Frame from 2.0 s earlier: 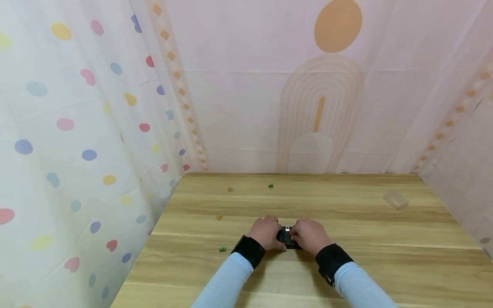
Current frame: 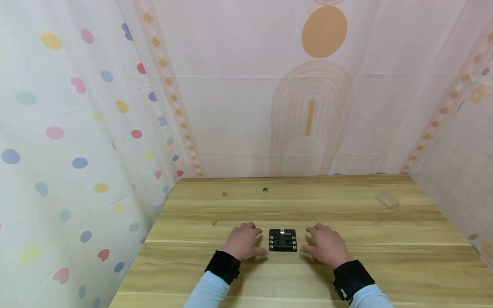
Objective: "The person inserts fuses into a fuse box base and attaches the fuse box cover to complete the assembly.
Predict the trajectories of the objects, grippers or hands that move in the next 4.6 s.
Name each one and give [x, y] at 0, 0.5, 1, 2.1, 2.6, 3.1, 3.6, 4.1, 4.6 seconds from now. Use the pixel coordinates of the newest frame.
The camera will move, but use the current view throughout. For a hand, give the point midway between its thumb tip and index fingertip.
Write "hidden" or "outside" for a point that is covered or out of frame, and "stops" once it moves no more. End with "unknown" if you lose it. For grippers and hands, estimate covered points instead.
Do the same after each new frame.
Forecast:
left hand: [253, 242] [245, 241] [237, 240] [220, 240] [214, 245] [209, 249] [208, 252] [208, 252] [211, 249]

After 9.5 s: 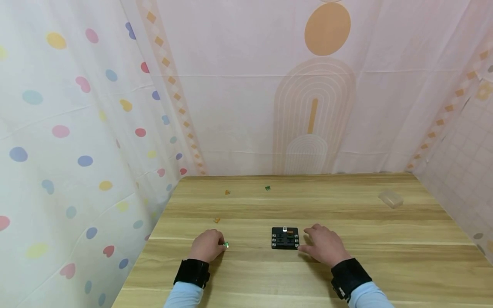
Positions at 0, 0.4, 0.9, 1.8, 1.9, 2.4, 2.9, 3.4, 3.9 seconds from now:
small green blade fuse: [226, 245] [228, 246] [233, 242] [256, 233] [258, 233] [271, 233] hidden hidden hidden
left hand: [214, 247] [215, 247] [220, 244] [241, 234] [243, 233] [255, 232] [264, 233] [270, 232] [273, 233]
right hand: [290, 239] [290, 240] [290, 239] [288, 235] [288, 234] [285, 232] [280, 230] [276, 233] [277, 235]

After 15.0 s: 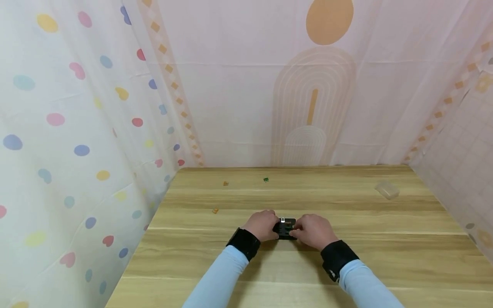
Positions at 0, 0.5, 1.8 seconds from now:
left hand: [265, 231] [261, 225] [238, 215]
right hand: [282, 233] [283, 224] [293, 224]

